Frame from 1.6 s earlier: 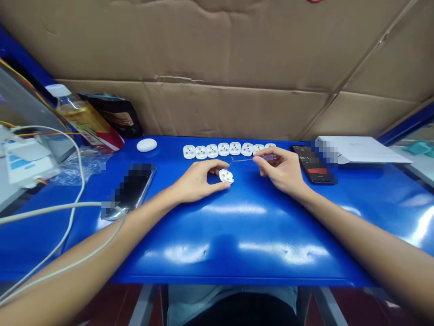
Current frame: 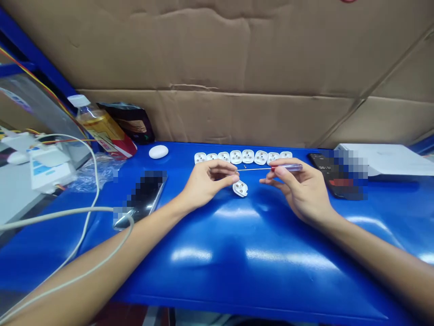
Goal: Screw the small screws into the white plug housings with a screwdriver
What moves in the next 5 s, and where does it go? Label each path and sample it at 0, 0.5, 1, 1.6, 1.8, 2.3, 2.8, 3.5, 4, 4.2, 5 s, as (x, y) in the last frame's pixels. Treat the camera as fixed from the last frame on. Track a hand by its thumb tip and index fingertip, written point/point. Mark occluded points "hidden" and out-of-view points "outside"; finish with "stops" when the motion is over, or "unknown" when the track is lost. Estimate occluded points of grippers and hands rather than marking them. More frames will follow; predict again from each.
red and purple screwdriver: (271, 168) (270, 168) (256, 172) (254, 175) (253, 175) (259, 171) (263, 170) (269, 175) (273, 177) (274, 178) (269, 180)
small screw: (238, 170) (235, 170) (229, 170) (229, 173) (228, 173) (231, 167) (233, 167) (240, 173) (241, 178) (246, 181) hidden
left hand: (242, 179)/(237, 172) (239, 176)/(233, 168) (228, 169)/(227, 164) (225, 171)/(226, 166) (226, 173)/(226, 166) (235, 168)/(229, 166) (233, 168)/(234, 167) (239, 174)/(242, 173) (246, 193)/(244, 170) (246, 191)/(244, 178) (246, 192)/(244, 178)
right hand: (273, 167)/(271, 165) (273, 167)/(270, 166) (260, 176)/(253, 170) (256, 180)/(248, 174) (256, 180)/(249, 174) (263, 176)/(254, 168) (266, 173)/(259, 168) (270, 175)/(267, 177) (272, 173)/(274, 179) (272, 175)/(274, 180) (268, 180)/(268, 181)

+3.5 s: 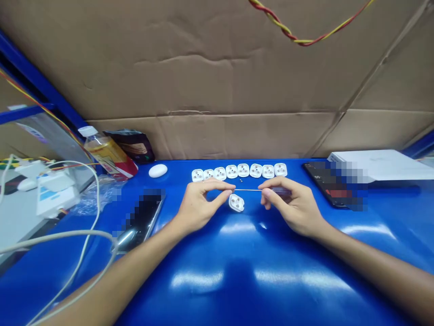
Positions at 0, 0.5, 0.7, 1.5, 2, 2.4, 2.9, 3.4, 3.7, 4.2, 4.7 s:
red and purple screwdriver: (261, 190) (265, 191) (268, 192) (263, 194) (263, 194) (262, 195) (262, 195) (273, 208) (271, 203) (268, 192) (267, 195)
small screw: (235, 189) (236, 194) (242, 196) hidden hidden hidden (248, 214) (251, 224) (246, 217) (239, 194) (239, 197)
left hand: (233, 190)/(236, 189) (242, 209)/(239, 186) (241, 206)/(240, 193) (242, 208)/(240, 193) (241, 207)/(241, 191) (240, 207)/(241, 191) (241, 206)/(239, 190) (239, 206)/(239, 185) (237, 200)/(238, 187) (240, 203)/(241, 195) (241, 201)/(241, 199)
right hand: (261, 190)/(260, 192) (264, 188)/(267, 193) (265, 189)/(269, 194) (262, 195)/(262, 196) (262, 194)/(262, 196) (262, 194)/(263, 196) (265, 201)/(262, 198) (278, 202)/(276, 208) (276, 197)/(274, 202) (271, 189)/(270, 192) (269, 192)/(268, 194)

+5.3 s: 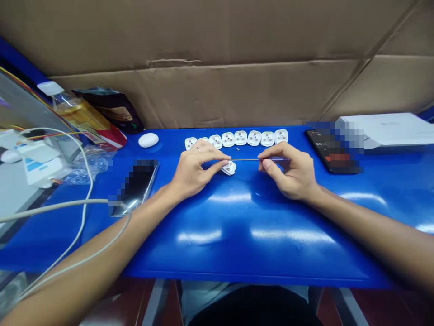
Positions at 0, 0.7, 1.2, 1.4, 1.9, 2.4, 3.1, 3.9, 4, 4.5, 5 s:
left hand: (230, 162)/(231, 160) (232, 172)/(230, 153) stops

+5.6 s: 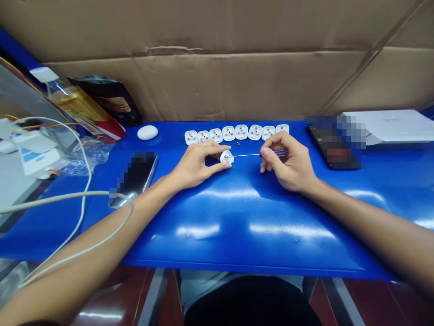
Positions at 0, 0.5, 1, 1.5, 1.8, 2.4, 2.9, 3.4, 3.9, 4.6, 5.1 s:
left hand: (233, 166)/(233, 150) (232, 166)/(233, 150) (233, 168)/(233, 152) (235, 171)/(236, 155) (235, 172)/(236, 157) (234, 172)/(235, 157) (233, 171)/(235, 157) (233, 171)/(234, 157) (233, 174)/(235, 158) stops
right hand: (260, 150)/(264, 154) (261, 153)/(263, 148) (263, 151)/(264, 147) (266, 148)/(265, 146) (265, 149)/(268, 146) (264, 150)/(265, 147) (264, 153)/(266, 147) (262, 153)/(263, 147) (265, 150)/(262, 151) (264, 152)/(261, 146) (258, 153)/(263, 156)

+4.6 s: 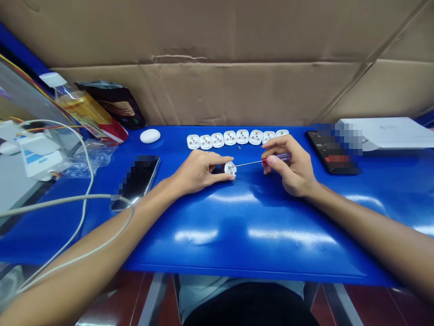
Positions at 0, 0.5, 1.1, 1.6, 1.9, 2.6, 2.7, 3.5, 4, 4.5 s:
red and purple screwdriver: (262, 161) (262, 161) (271, 146) (264, 149) (264, 147) (264, 146) (264, 146) (259, 157) (263, 156) (260, 160)
small screw: hidden hidden (239, 147) (239, 147) (239, 146) (238, 146) (238, 145) (231, 154) (233, 156) (233, 159)
left hand: (235, 179)/(235, 161) (234, 179)/(234, 164) (232, 175)/(236, 159) (232, 177)/(235, 157) (231, 176)/(234, 159) (233, 170)/(232, 150) (231, 164)/(231, 148) (234, 158)/(231, 153) (233, 160)/(233, 156) (236, 171)/(235, 148)
right hand: (266, 157)/(263, 151) (260, 158)/(265, 160) (271, 139)/(276, 146) (263, 147)/(266, 152) (265, 147)/(267, 150) (266, 147)/(268, 149) (267, 147)/(268, 149) (262, 162)/(262, 158) (265, 155)/(267, 158) (262, 160)/(265, 164)

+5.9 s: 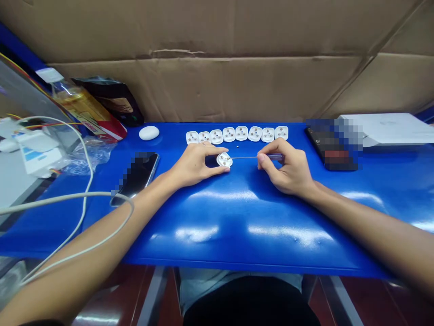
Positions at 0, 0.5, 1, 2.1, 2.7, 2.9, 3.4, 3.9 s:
right hand: (259, 157)/(261, 159) (258, 157)/(261, 159) (259, 157)/(261, 158) (260, 155)/(262, 149) stops

